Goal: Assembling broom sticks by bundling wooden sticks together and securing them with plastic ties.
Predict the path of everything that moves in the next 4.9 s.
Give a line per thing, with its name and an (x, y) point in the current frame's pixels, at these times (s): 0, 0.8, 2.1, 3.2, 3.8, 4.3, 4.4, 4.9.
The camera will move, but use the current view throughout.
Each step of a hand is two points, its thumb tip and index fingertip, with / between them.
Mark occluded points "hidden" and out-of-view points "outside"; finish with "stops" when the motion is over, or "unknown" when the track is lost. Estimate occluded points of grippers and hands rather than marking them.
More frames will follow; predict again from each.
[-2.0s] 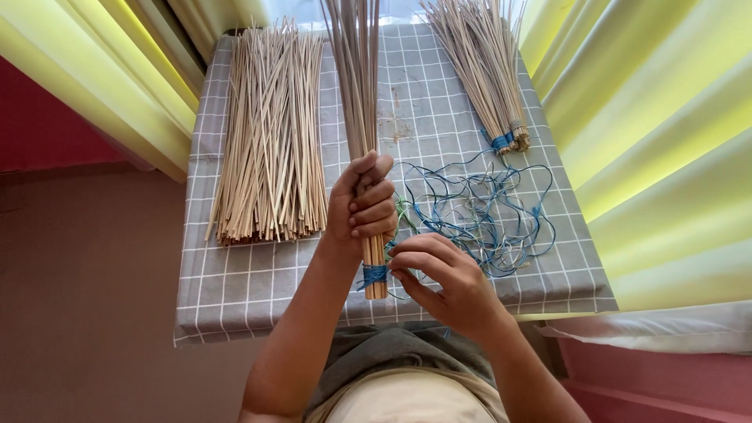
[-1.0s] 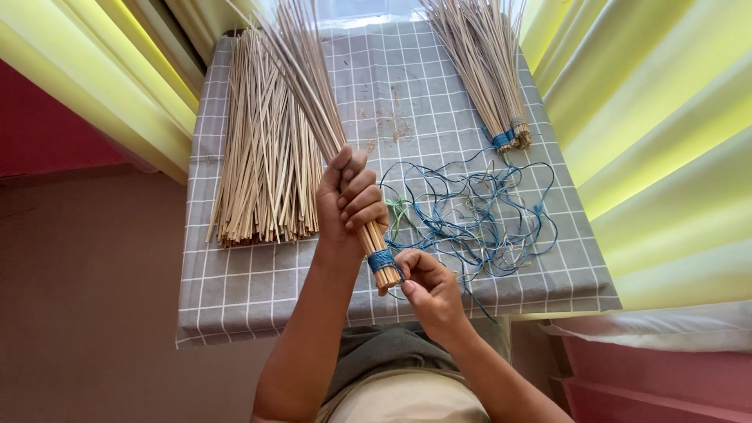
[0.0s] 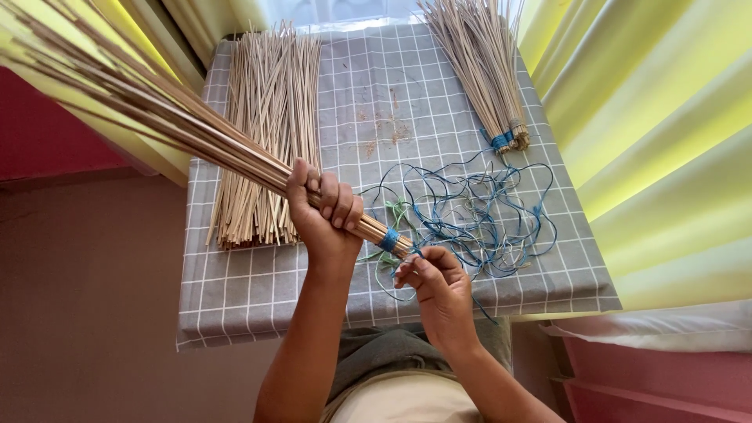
bundle of thin wooden sticks: (229, 147) (192, 162) (146, 170) (208, 137) (319, 121) (262, 119) (248, 123) (253, 131)
blue plastic tie: (392, 241) (404, 228) (418, 223) hidden hidden hidden hidden hidden
left hand: (296, 167)/(308, 192) (286, 170)/(310, 203) (234, 166)/(258, 194) (306, 168)/(323, 188) (372, 173)/(347, 186) (269, 150)/(253, 169) (256, 147)/(244, 158) (269, 144)/(243, 148)
right hand: (422, 264)/(421, 257) (458, 206)/(448, 194) (424, 210)/(423, 204) (381, 245)/(381, 206) (363, 264)/(368, 255) (339, 278)/(348, 236) (338, 279)/(347, 239) (338, 277)/(341, 242)

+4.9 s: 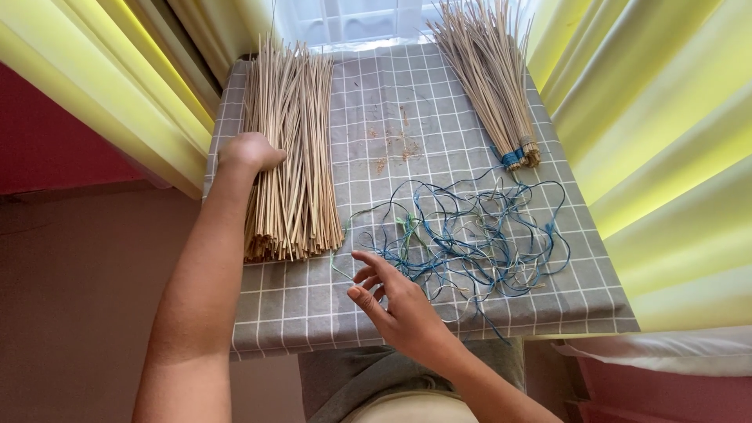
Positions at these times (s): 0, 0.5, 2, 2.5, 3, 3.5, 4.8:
bundle of thin wooden sticks: (484, 88) (484, 88) (484, 88) (489, 82) (493, 69) (519, 65) (381, 150)
blue plastic tie: (512, 157) (512, 157) (512, 157) hidden hidden hidden (403, 301)
left hand: (283, 156)/(257, 159) (297, 160)/(251, 163) (310, 154)/(267, 126) (411, 257)/(411, 235) (421, 277)/(423, 266) (425, 272)/(435, 260) (393, 177)/(402, 197)
right hand: (350, 290)/(353, 254) (348, 294)/(350, 259) (432, 236)/(418, 228) (491, 126)/(506, 128) (489, 112)/(508, 110) (540, 121)/(546, 128) (421, 292)/(409, 281)

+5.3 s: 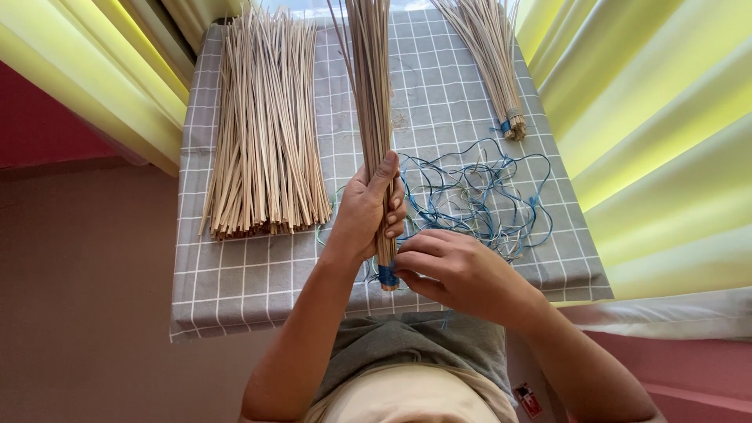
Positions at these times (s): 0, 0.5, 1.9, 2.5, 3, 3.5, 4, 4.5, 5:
bundle of thin wooden sticks: (375, 118) (384, 123) (199, 137) (158, 133) (230, 116) (322, 125) (306, 117) (251, 110) (255, 114)
blue plastic tie: (387, 275) (386, 280) (410, 234) (440, 207) (465, 173) hidden hidden hidden hidden
left hand: (388, 151)/(395, 173) (395, 157)/(403, 180) (302, 173)/(321, 175) (237, 155)/(262, 156) (296, 167)/(316, 184) (362, 188)/(379, 202) (365, 175)/(344, 203) (260, 125)/(251, 144) (272, 122)/(243, 134)
right hand: (403, 270)/(390, 264) (397, 278)/(394, 271) (436, 211)/(422, 208) (414, 206)/(411, 196) (454, 180)/(458, 156) (409, 249)/(390, 251) (359, 264)/(362, 265) (337, 277)/(333, 259) (337, 284)/(331, 268)

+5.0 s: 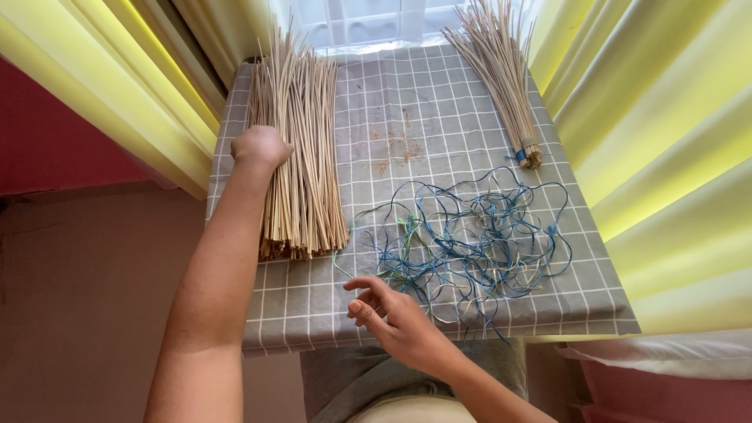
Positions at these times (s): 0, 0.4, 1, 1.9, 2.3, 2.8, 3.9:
left hand: (291, 146)/(264, 157) (293, 152)/(263, 154) (304, 138)/(253, 134) (287, 148)/(272, 130) (279, 146)/(267, 134) (307, 156)/(291, 136) (327, 157)/(329, 141)
right hand: (351, 305)/(345, 289) (351, 307)/(344, 290) (339, 226)/(342, 220) (291, 177)/(307, 155) (295, 175)/(311, 154) (306, 178)/(321, 159) (342, 182)/(339, 171)

